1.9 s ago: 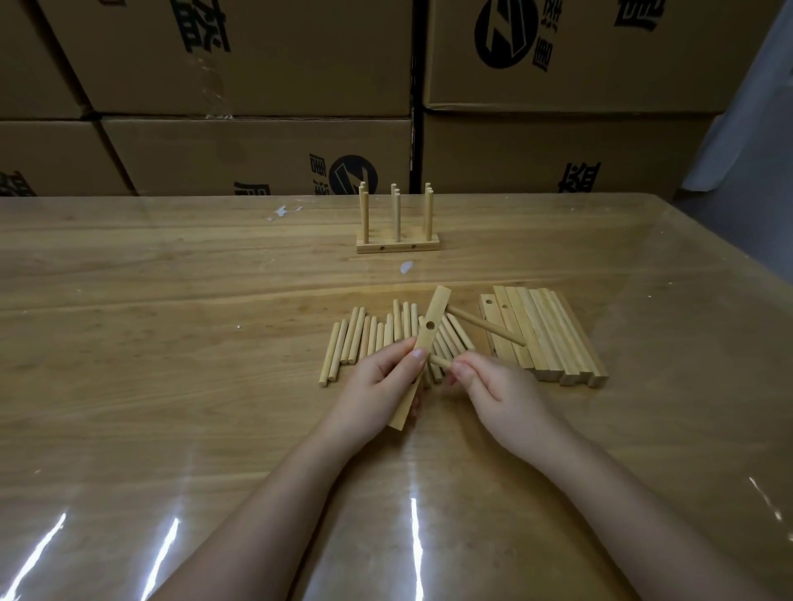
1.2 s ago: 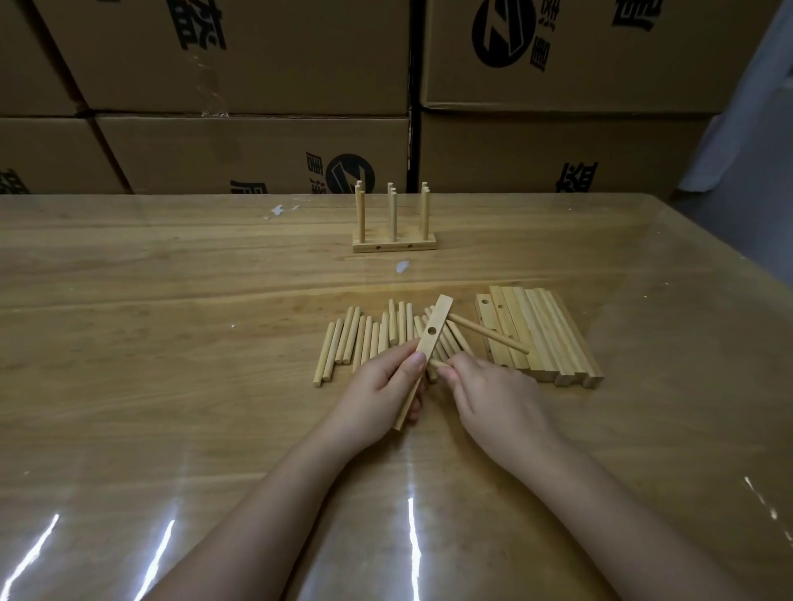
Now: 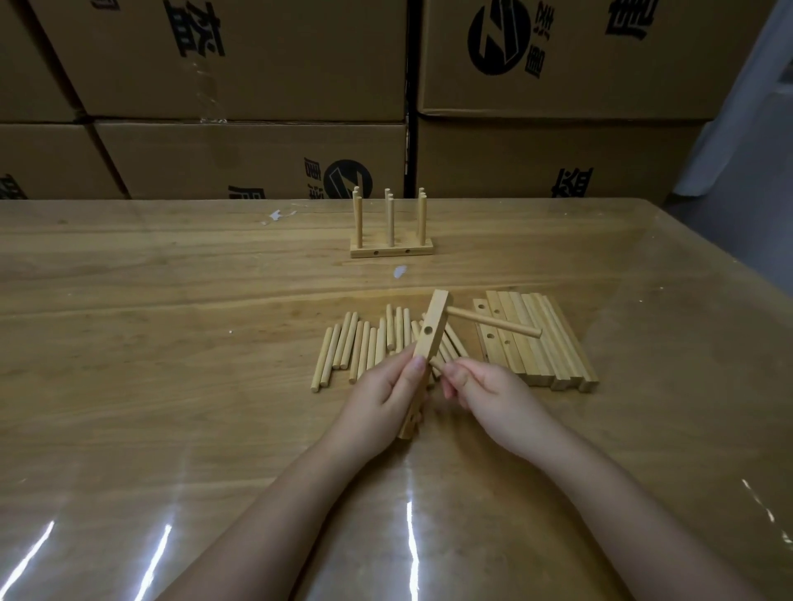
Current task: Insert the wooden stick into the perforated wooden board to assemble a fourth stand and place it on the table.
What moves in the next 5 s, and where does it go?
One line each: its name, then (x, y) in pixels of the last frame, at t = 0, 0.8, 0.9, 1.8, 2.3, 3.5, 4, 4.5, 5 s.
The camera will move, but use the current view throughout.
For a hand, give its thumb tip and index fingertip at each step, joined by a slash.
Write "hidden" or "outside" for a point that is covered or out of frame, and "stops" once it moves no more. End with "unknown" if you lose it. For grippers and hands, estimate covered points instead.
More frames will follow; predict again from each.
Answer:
perforated wooden board: (424, 354) (423, 366) (422, 367) (387, 347) (363, 340) (353, 340) (364, 331) (366, 324) (378, 331)
round wooden stick: (441, 371) (441, 381) (438, 382) (422, 326) (352, 297) (355, 303) (378, 277) (411, 294) (432, 309)
round wooden stick: hidden hidden hidden (451, 335) (451, 335) (488, 335) (479, 350) (433, 366) (439, 368)
left hand: (425, 359)/(449, 360) (427, 374)/(432, 341) (424, 376)/(426, 338) (380, 336)/(400, 350) (357, 319)/(393, 324) (350, 330)/(390, 323) (359, 326)/(381, 319) (381, 336)/(387, 318) (396, 346)/(394, 328)
right hand: (443, 362)/(447, 401) (438, 374)/(451, 405) (436, 376)/(450, 411) (454, 355)/(449, 342) (450, 381)/(449, 348) (501, 327)/(527, 293) (472, 348)/(466, 342) (439, 373)/(419, 350) (452, 373)/(441, 361)

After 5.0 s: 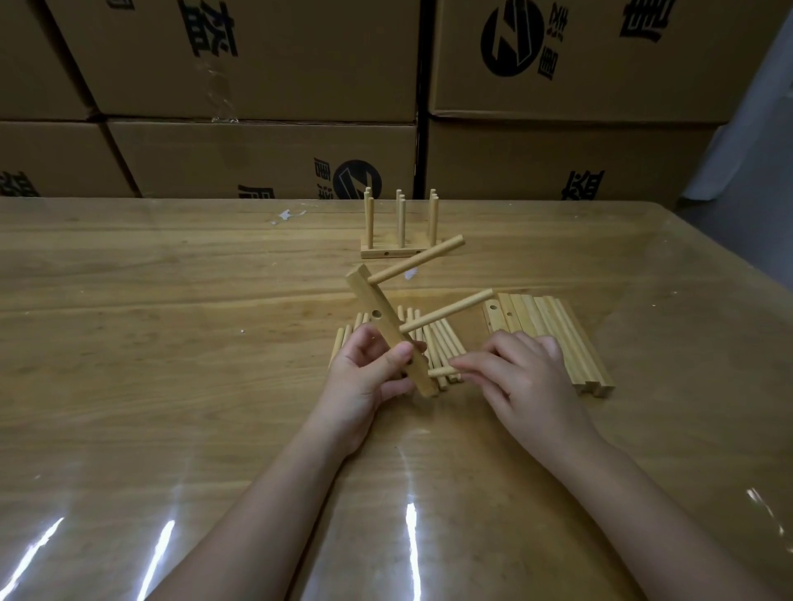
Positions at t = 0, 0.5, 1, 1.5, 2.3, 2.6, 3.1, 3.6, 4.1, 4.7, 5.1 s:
perforated wooden board: (393, 332) (397, 336) (399, 337) (401, 339) (407, 337) (400, 334) (388, 331) (392, 335) (391, 333) (407, 346) (421, 354)
round wooden stick: (447, 311) (454, 320) (456, 323) (458, 325) (464, 332) (454, 324) (438, 311) (442, 319) (440, 312) (419, 292) (422, 299)
round wooden stick: (454, 371) (452, 377) (451, 380) (452, 383) (448, 393) (449, 381) (447, 361) (445, 367) (448, 364) (474, 305) (476, 301)
left hand: (412, 348)/(409, 330) (417, 353)/(410, 340) (415, 357)/(413, 336) (414, 356)/(415, 336) (413, 348)/(428, 331) (411, 343)/(424, 337) (397, 334)/(411, 333) (398, 338)/(415, 341) (399, 337)/(414, 338) (400, 325)/(408, 329) (355, 315)/(382, 316)
right hand: (467, 375)/(455, 363) (469, 381)/(453, 367) (464, 383)/(450, 371) (466, 381)/(451, 374) (450, 393)/(435, 386) (459, 370)/(452, 344) (480, 345)/(473, 355) (482, 353)/(473, 367) (482, 351)/(474, 363) (461, 362)/(458, 343) (484, 345)/(470, 334)

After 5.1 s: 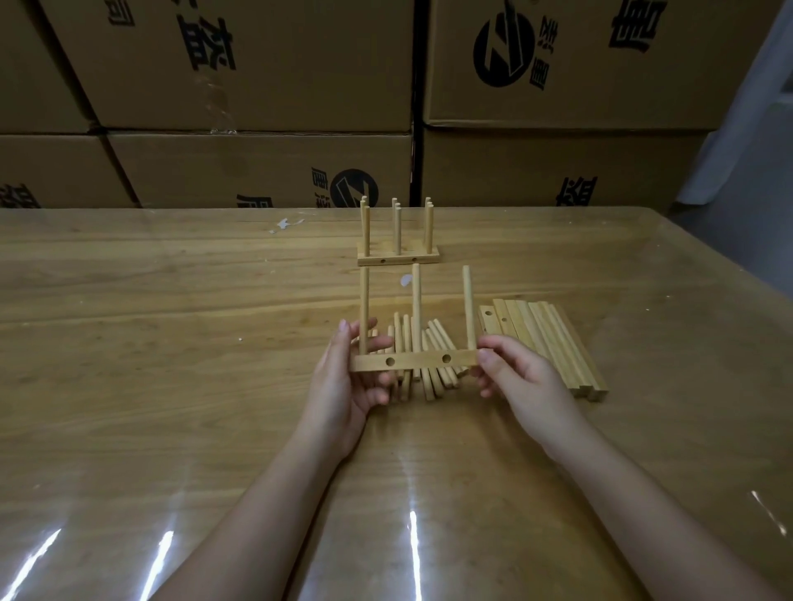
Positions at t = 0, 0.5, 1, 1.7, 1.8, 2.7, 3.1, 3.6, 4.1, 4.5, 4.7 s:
perforated wooden board: (416, 361) (414, 366) (423, 354) (426, 360) (420, 362) (421, 362) (441, 346) (396, 283) (397, 268) stops
round wooden stick: (416, 306) (410, 313) (422, 302) (422, 308) (416, 312) (416, 313) (440, 294) (398, 246) (399, 235) stops
round wooden stick: (470, 307) (463, 312) (475, 303) (472, 304) (465, 308) (466, 310) (491, 293) (434, 248) (429, 238) stops
left hand: (350, 322)/(378, 323) (353, 324)/(367, 342) (365, 330)/(375, 331) (372, 340)/(369, 320) (366, 342)/(364, 325) (366, 343)/(362, 332) (388, 356)/(385, 329) (354, 293)/(348, 274) (363, 272)/(354, 260) (369, 266)/(349, 255) (367, 266)/(350, 259)
right hand: (478, 350)/(464, 340) (472, 355)/(463, 345) (484, 346)/(476, 331) (485, 347)/(473, 331) (478, 352)/(468, 336) (478, 354)/(468, 336) (500, 338)/(490, 319) (489, 347)/(481, 329) (486, 353)/(475, 340) stops

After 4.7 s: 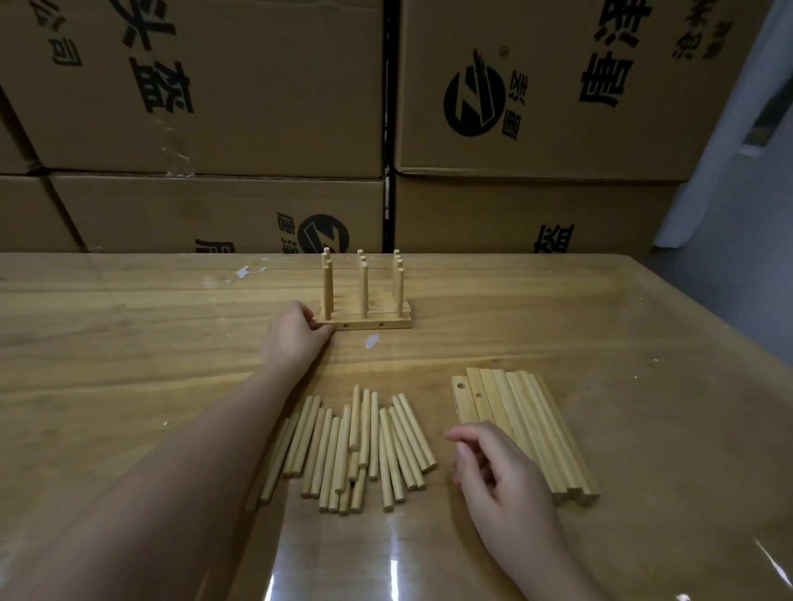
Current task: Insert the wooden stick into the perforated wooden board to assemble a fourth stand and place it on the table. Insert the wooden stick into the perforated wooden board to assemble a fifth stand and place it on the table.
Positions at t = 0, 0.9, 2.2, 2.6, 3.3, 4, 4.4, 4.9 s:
perforated wooden board: (364, 322) (354, 336) stops
round wooden stick: (364, 290) (353, 302) stops
perforated wooden board: (466, 406) (466, 406) (479, 412) (390, 487) (352, 431) (334, 416) (335, 417) (345, 424)
left hand: (330, 324)/(311, 316) (280, 444)/(285, 440) (354, 467)/(363, 457) (351, 467)/(366, 451) (366, 466)/(370, 461) (320, 427)/(350, 447) (317, 425)/(347, 441) (319, 434)/(354, 456)
right hand: (455, 449)/(440, 441) (474, 453)/(456, 445) (492, 427)/(491, 394) (405, 485)/(384, 468) (384, 513)/(379, 514) (428, 478)/(413, 431) (426, 479)/(424, 435) (423, 496)/(415, 483)

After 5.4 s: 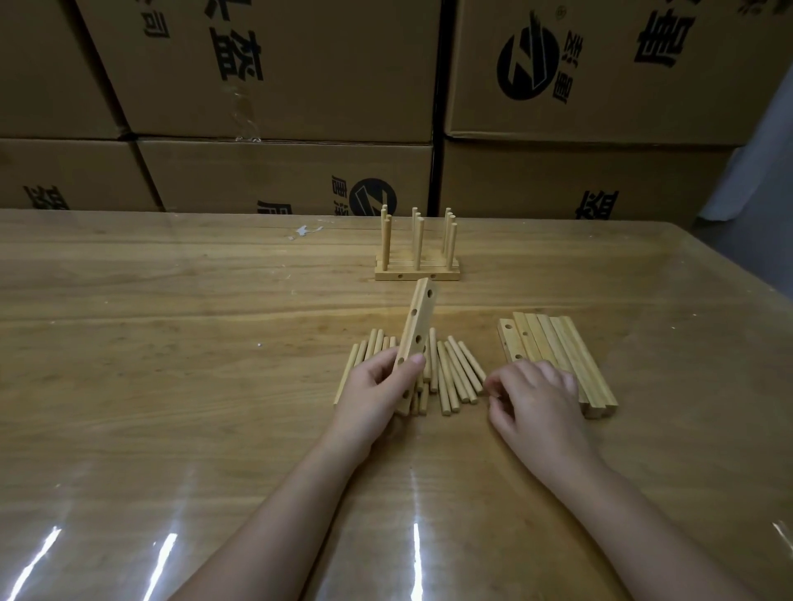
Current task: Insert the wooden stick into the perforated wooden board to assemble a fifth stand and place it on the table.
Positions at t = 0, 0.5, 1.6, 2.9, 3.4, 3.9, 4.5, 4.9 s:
perforated wooden board: (414, 342) (411, 340) (437, 353) (436, 364) (438, 362) (441, 365) (448, 370) (449, 369)
round wooden stick: (475, 364) (503, 372) (500, 347) (502, 359) (506, 362) (505, 361) (508, 366) (510, 367)
left hand: (424, 354)/(438, 366) (413, 352)/(430, 370) (434, 370)/(439, 337) (433, 388)/(436, 343) (432, 391)/(434, 346) (436, 391)/(440, 348) (437, 399)/(447, 348) (440, 402)/(448, 348)
right hand: (490, 399)/(485, 385) (514, 389)/(517, 373) (510, 365)/(499, 348) (508, 369)/(501, 356) (514, 362)/(493, 380) (504, 370)/(500, 356) (510, 367)/(495, 377) (512, 363)/(498, 388)

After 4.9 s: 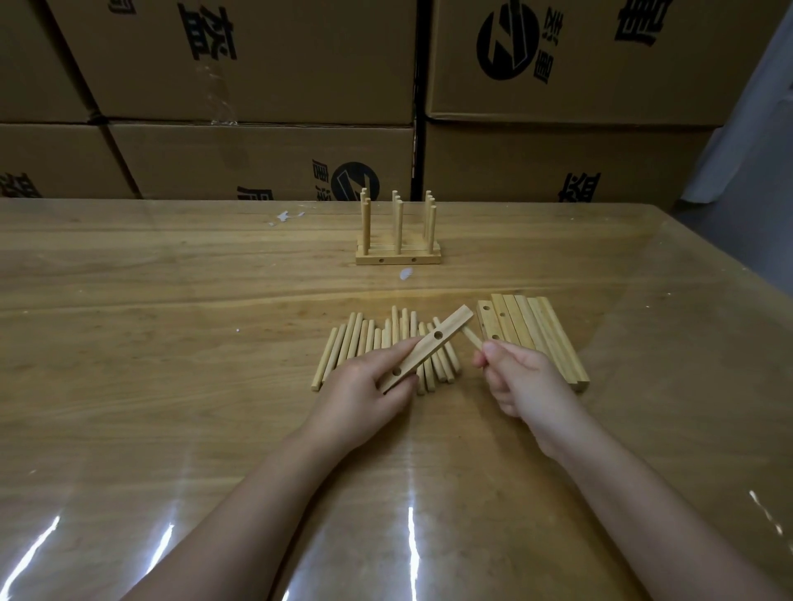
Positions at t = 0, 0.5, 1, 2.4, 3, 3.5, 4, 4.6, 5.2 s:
perforated wooden board: (424, 349) (414, 343) (412, 343) (394, 333) (392, 330) (386, 331) (397, 333) (410, 332) (409, 337)
round wooden stick: (481, 344) (476, 336) (475, 339) (436, 272) (433, 270) (429, 268) (449, 282) (473, 291) (480, 303)
round wooden stick: (452, 353) (452, 353) (452, 353) (452, 341) (462, 360) (506, 334) (484, 339) (457, 355) (451, 354)
left hand: (415, 382)/(422, 328) (410, 369)/(418, 331) (406, 369)/(414, 328) (383, 338)/(396, 323) (383, 336)/(398, 321) (378, 348)/(399, 322) (389, 351)/(399, 322) (409, 360)/(407, 324) (399, 352)/(411, 332)
right hand: (486, 342)/(472, 367) (481, 344)/(479, 354) (484, 347)/(487, 374) (459, 374)/(455, 362) (467, 371)/(459, 339) (486, 338)/(484, 331) (481, 339)/(467, 327) (452, 360)/(448, 347) (451, 364)/(444, 342)

